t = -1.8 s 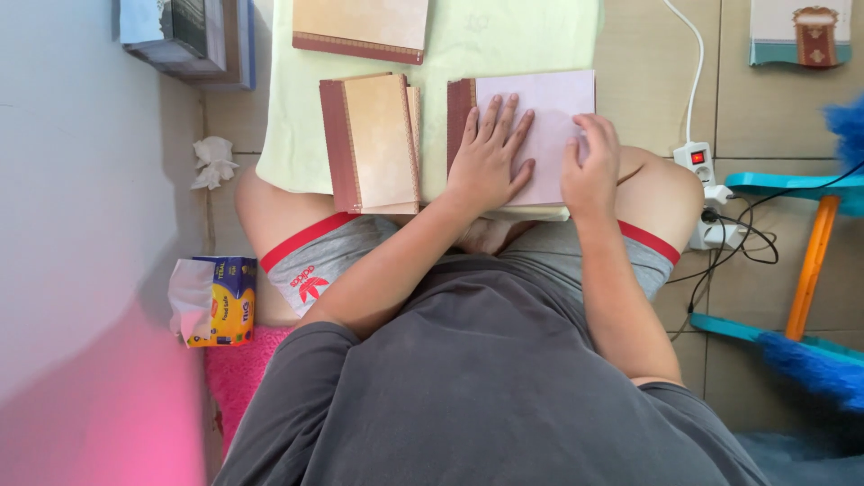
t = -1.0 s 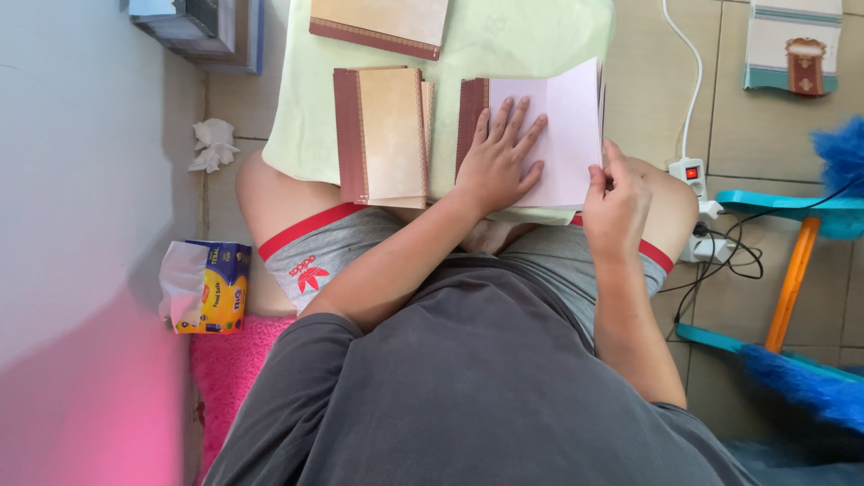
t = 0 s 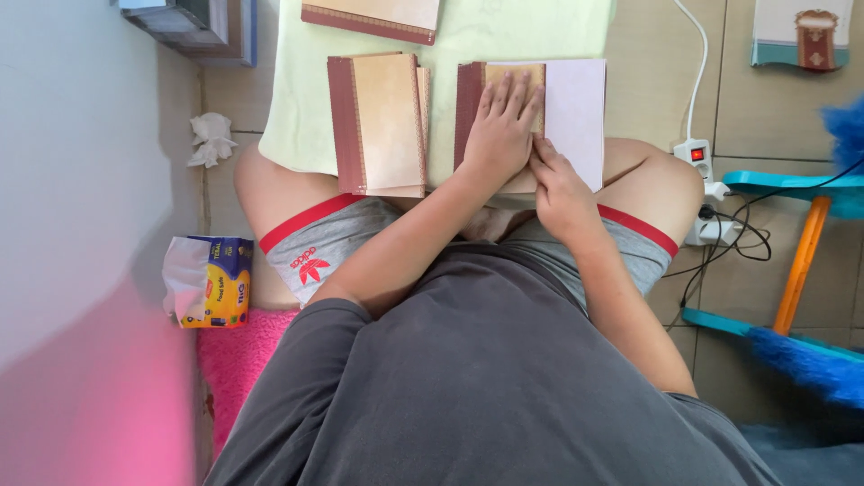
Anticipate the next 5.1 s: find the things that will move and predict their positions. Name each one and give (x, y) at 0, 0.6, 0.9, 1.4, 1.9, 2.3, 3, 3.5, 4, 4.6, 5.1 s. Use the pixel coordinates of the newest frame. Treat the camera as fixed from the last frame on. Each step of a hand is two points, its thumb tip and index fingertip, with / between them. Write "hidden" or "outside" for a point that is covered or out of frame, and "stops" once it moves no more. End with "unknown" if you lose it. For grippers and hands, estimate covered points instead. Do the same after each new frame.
tan and maroon folding card: (510, 127) (508, 125) (510, 127) (510, 128) (511, 119) (507, 130) (508, 127) (517, 135) (503, 157) (380, 130) (380, 130)
left hand: (532, 130)/(537, 83) (527, 115)/(522, 75) (529, 119)/(525, 77) (533, 121)/(524, 76) (535, 103)/(527, 62) (539, 110)/(532, 66) (537, 104)/(533, 58) (544, 113)/(536, 68) (495, 212)/(526, 181) (476, 256)/(492, 193) (563, 248)/(558, 233)
right hand: (543, 182)/(528, 150) (534, 145)/(533, 107) (538, 146)/(536, 107) (539, 161)/(540, 123) (546, 160)/(551, 123) (540, 150)/(546, 112) (539, 128)/(546, 89) (546, 114)/(551, 77) (565, 105)/(556, 80) (565, 112)/(558, 83) (567, 114)/(582, 75)

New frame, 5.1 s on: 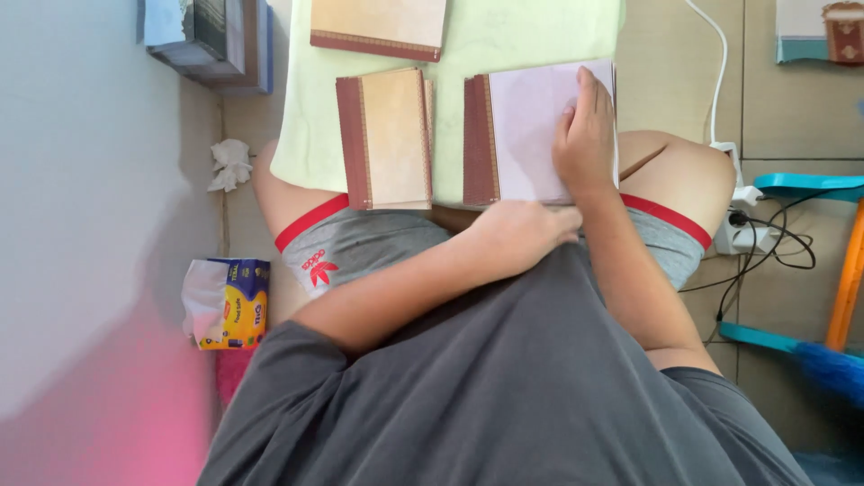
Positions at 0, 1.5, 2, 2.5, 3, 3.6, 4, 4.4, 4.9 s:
tan and maroon folding card: (540, 134) (511, 120) (511, 126) stops
left hand: (571, 241)/(566, 227) (534, 135)/(532, 92) (535, 132)/(526, 87) (543, 109)/(532, 70) (537, 100)/(529, 55) (534, 103)/(522, 59) (533, 103)/(519, 58) stops
right hand: (569, 112)/(581, 72) (547, 150)/(538, 113) (547, 165)/(541, 126) (545, 146)/(549, 106) (544, 121)/(548, 82) (544, 114)/(547, 76) (550, 170)/(553, 129) (545, 119)/(544, 81) (545, 128)/(537, 91)

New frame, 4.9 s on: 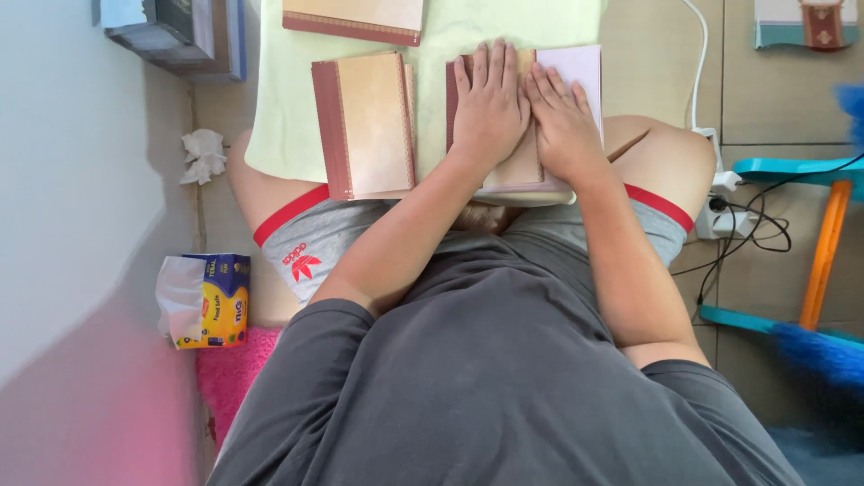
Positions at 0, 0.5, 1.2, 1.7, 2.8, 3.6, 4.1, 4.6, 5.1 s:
tan and maroon folding card: (506, 117) (504, 117) (503, 116) (491, 140) (372, 128) stops
tan and maroon folding card: (578, 73) (578, 73) (578, 73) (578, 73) (578, 73) (578, 73) (578, 73) (533, 124) (523, 125)
left hand: (523, 92)/(506, 46) (526, 91)/(518, 42) (526, 92)/(528, 46) (526, 221)/(523, 153) (424, 232)/(419, 231) (486, 208)/(482, 199) (529, 149)/(530, 108) (534, 153)/(537, 110) (534, 128)/(531, 112)
right hand: (536, 115)/(528, 76) (537, 156)/(537, 115) (538, 160)/(542, 117) (551, 134)/(535, 106) (548, 130)/(540, 101) (549, 141)/(539, 110) (550, 132)/(535, 102) (575, 139)/(605, 105) (524, 174)/(537, 122)

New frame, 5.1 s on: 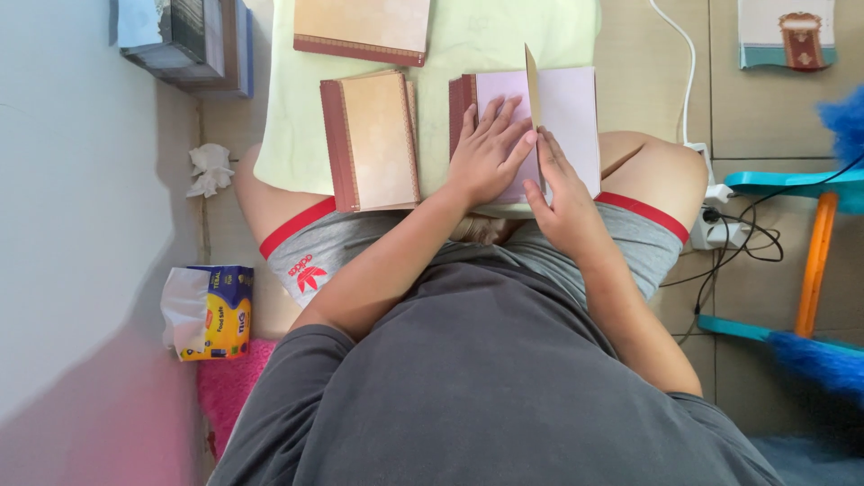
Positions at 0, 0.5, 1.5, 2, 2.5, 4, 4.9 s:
tan and maroon folding card: (527, 135) (516, 132) (507, 137) (506, 133) (505, 135) (503, 135) (499, 142)
left hand: (534, 140)/(531, 124) (504, 147)/(517, 110) (524, 112)/(529, 72) (524, 105)/(507, 62) (521, 108)/(501, 63) (522, 100)/(507, 62) (526, 203)/(542, 142)
right hand: (525, 184)/(537, 134) (539, 158)/(535, 117) (530, 138)/(533, 97) (530, 145)/(532, 105) (529, 185)/(533, 141) (532, 187)/(535, 147) (544, 169)/(541, 134)

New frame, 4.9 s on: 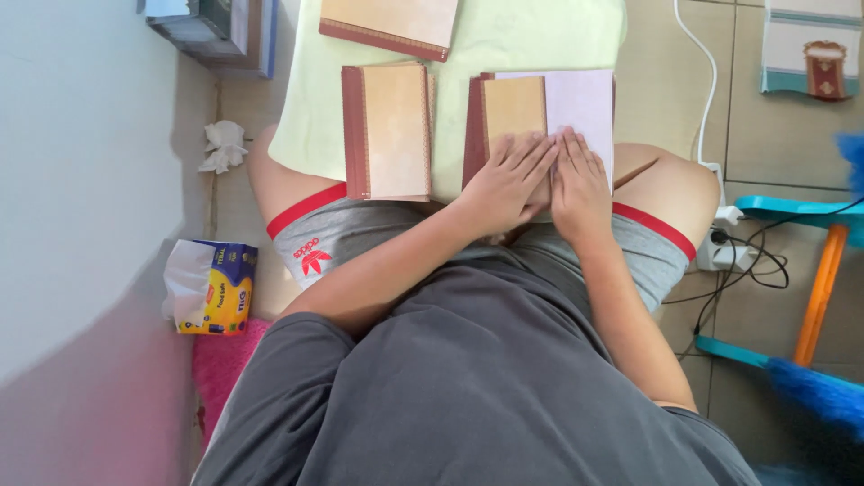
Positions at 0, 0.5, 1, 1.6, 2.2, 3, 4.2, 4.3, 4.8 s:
tan and maroon folding card: (514, 140) (412, 127) (392, 132) stops
tan and maroon folding card: (579, 111) (579, 111) (579, 111) (556, 134) (522, 134) stops
left hand: (535, 205)/(556, 145) (430, 171)/(461, 142) (535, 148)/(532, 107) (548, 158)/(556, 118) (534, 132)/(541, 89) (536, 125)/(534, 81) (538, 119)/(536, 75) (542, 118)/(541, 74) (546, 114)/(540, 72)
right hand: (556, 171)/(556, 137) (559, 170)/(564, 136) (560, 171)/(568, 134) (601, 167)/(610, 134) (547, 178)/(540, 152) (551, 192)/(548, 148) (548, 121)/(556, 83) (549, 151)/(555, 113) (553, 116)/(552, 77)

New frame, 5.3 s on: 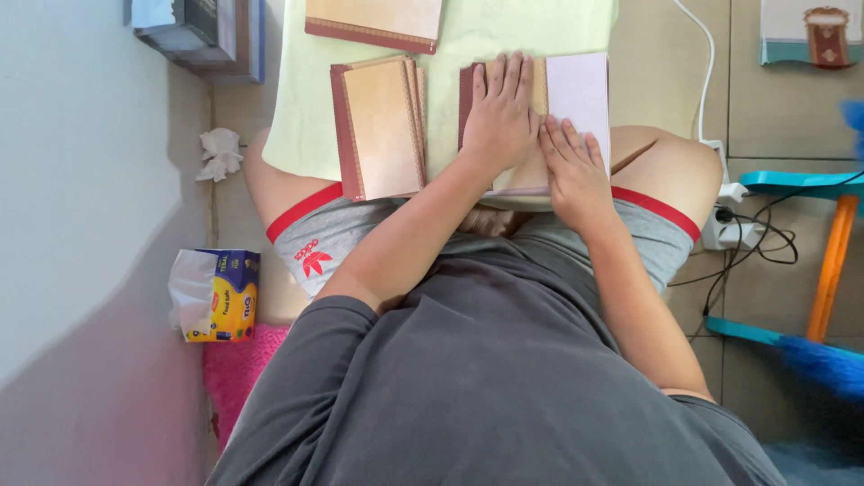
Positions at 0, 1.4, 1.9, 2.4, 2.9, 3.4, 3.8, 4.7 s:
tan and maroon folding card: (512, 126) (509, 127) (514, 128) (508, 129) (510, 130) (512, 128) (514, 131) (463, 136)
left hand: (536, 109)/(522, 58) (528, 109)/(518, 61) (529, 114)/(527, 66) (524, 111)/(526, 66) (528, 113)/(525, 69) (530, 112)/(526, 66) (529, 115)/(526, 69) (468, 195)/(507, 175)
right hand: (550, 167)/(543, 126) (549, 186)/(543, 142) (549, 104)/(541, 61) (553, 183)/(545, 143) (551, 123)/(544, 80) (551, 132)/(545, 90) (551, 106)/(546, 65) (565, 161)/(558, 125)

